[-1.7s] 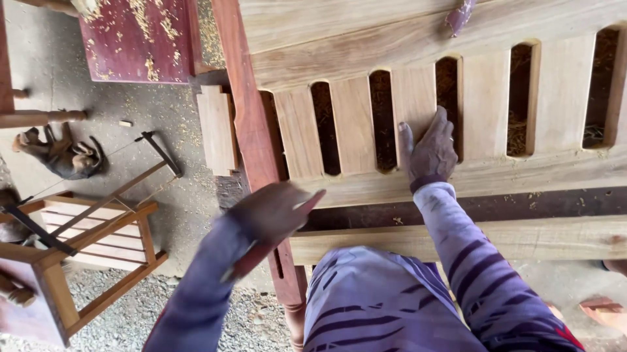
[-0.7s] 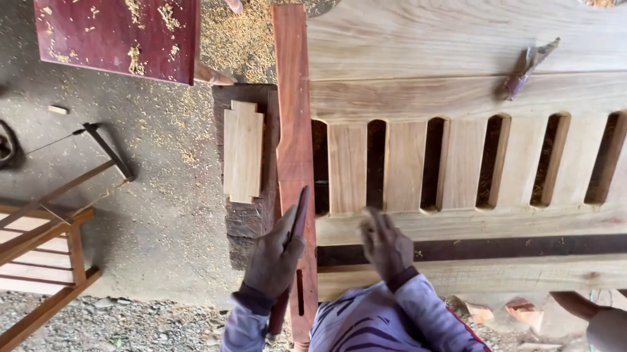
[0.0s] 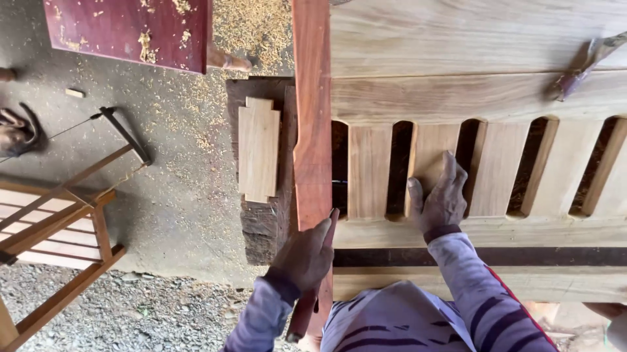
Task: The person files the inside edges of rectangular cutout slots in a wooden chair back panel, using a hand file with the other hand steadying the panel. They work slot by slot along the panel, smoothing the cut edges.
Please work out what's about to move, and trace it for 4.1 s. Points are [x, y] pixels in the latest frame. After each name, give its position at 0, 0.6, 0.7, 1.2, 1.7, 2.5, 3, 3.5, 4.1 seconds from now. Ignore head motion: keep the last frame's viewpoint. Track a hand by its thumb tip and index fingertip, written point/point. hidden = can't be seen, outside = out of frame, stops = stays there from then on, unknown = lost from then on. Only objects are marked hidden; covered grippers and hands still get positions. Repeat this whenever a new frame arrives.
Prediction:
reddish-brown hand file: [315, 275] [344, 261] [344, 265] [335, 253] [337, 269] [342, 269] [339, 251] [327, 261] [319, 259]
left hand: [326, 241]/[331, 218] [343, 223]/[337, 201] [344, 235]/[336, 208] [339, 221]/[336, 204] [343, 245]/[332, 209] [340, 227]/[332, 207] [339, 219]/[330, 199] [334, 233]/[332, 205] [325, 242]/[328, 207]

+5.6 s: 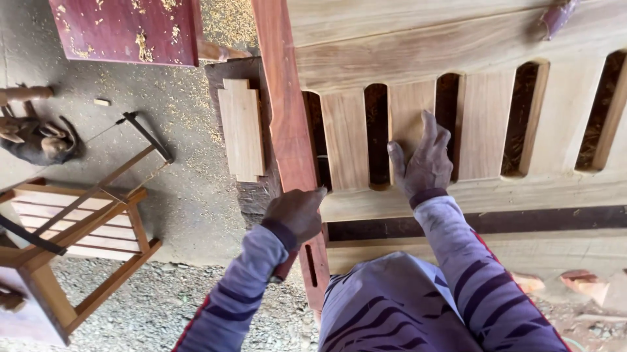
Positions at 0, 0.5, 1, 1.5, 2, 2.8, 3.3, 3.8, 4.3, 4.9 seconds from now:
reddish-brown hand file: [299, 236] [296, 244] [315, 227] [324, 232] [333, 236] [341, 238] [342, 234] [319, 228] [303, 231] [290, 226]
left hand: [314, 215]/[322, 196] [310, 222]/[319, 189] [323, 200]/[325, 182] [327, 203]/[324, 183] [331, 209]/[323, 183] [337, 212]/[322, 189] [333, 200]/[319, 178] [327, 194]/[322, 180] [318, 204]/[322, 184] [310, 207]/[318, 203]

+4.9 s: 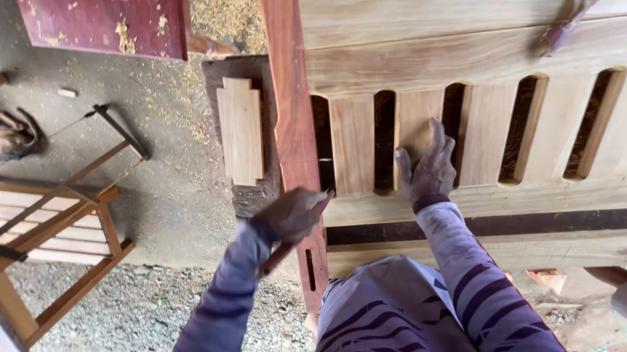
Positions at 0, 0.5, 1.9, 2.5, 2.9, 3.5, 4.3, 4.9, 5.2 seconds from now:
reddish-brown hand file: [297, 235] [295, 278] [316, 239] [312, 242] [314, 231] [314, 229] [304, 233] [303, 220] [305, 221]
left hand: [318, 215]/[324, 210] [322, 253]/[336, 232] [328, 214]/[325, 208] [328, 225]/[323, 221] [329, 216]/[323, 215] [328, 212]/[322, 210] [318, 214]/[314, 201] [320, 201]/[315, 200] [322, 206]/[316, 207]

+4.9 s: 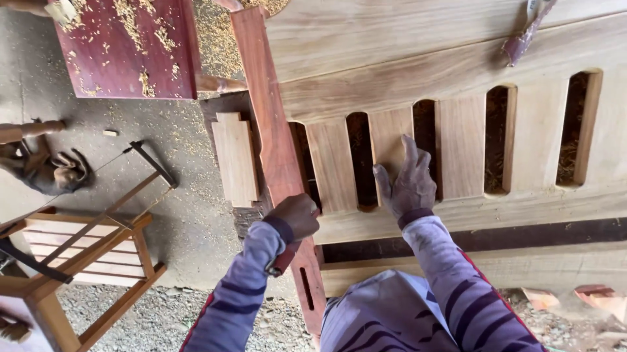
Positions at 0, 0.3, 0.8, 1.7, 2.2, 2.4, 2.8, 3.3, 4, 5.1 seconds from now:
reddish-brown hand file: [296, 241] [297, 241] [296, 248] [290, 250] [294, 242] [294, 232] [289, 254] [297, 239] [291, 261] [299, 258]
left hand: [311, 222]/[308, 221] [313, 227]/[308, 228] [313, 229]/[309, 224] [311, 239]/[309, 232] [311, 232]/[310, 228] [313, 224]/[310, 219] [309, 239]/[310, 230] [316, 230]/[310, 224] [311, 242]/[310, 233] [316, 237]/[312, 233]

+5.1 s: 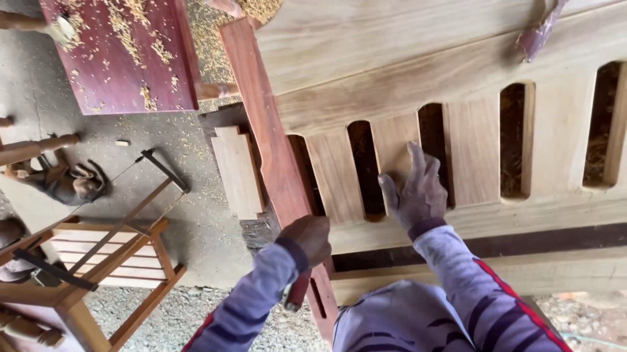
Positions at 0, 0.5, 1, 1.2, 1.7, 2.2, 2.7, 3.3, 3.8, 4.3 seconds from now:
reddish-brown hand file: [307, 264] [312, 266] [321, 272] [314, 275] [313, 284] [305, 276] [297, 276] [301, 276] [301, 269] [302, 245]
left hand: [323, 242]/[319, 238] [321, 236]/[318, 235] [325, 239]/[322, 238] [326, 247]/[320, 243] [326, 251]/[315, 240] [317, 250]/[313, 244] [315, 258]/[311, 251] [321, 251]/[320, 249] [323, 255]/[316, 243] [318, 227]/[315, 225]

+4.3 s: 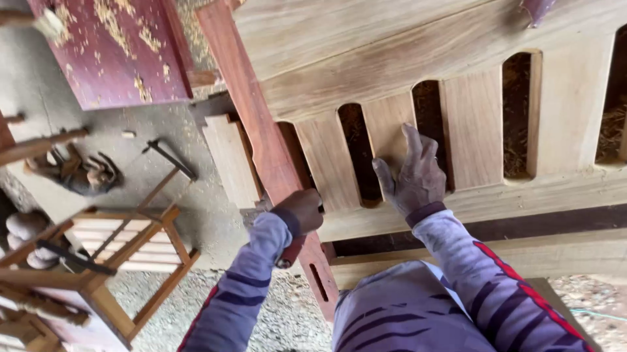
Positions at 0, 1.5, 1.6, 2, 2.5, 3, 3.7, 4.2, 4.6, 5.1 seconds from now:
reddish-brown hand file: [301, 233] [303, 233] [290, 247] [297, 244] [293, 248] [300, 244] [299, 238] [293, 236] [299, 263] [286, 243]
left hand: [317, 214]/[313, 213] [320, 210]/[315, 215] [318, 215]/[318, 219] [316, 214]/[318, 219] [312, 223]/[320, 206] [315, 217]/[316, 202] [314, 220]/[312, 214] [311, 218]/[310, 217] [311, 233]/[318, 213] [311, 219]/[315, 214]

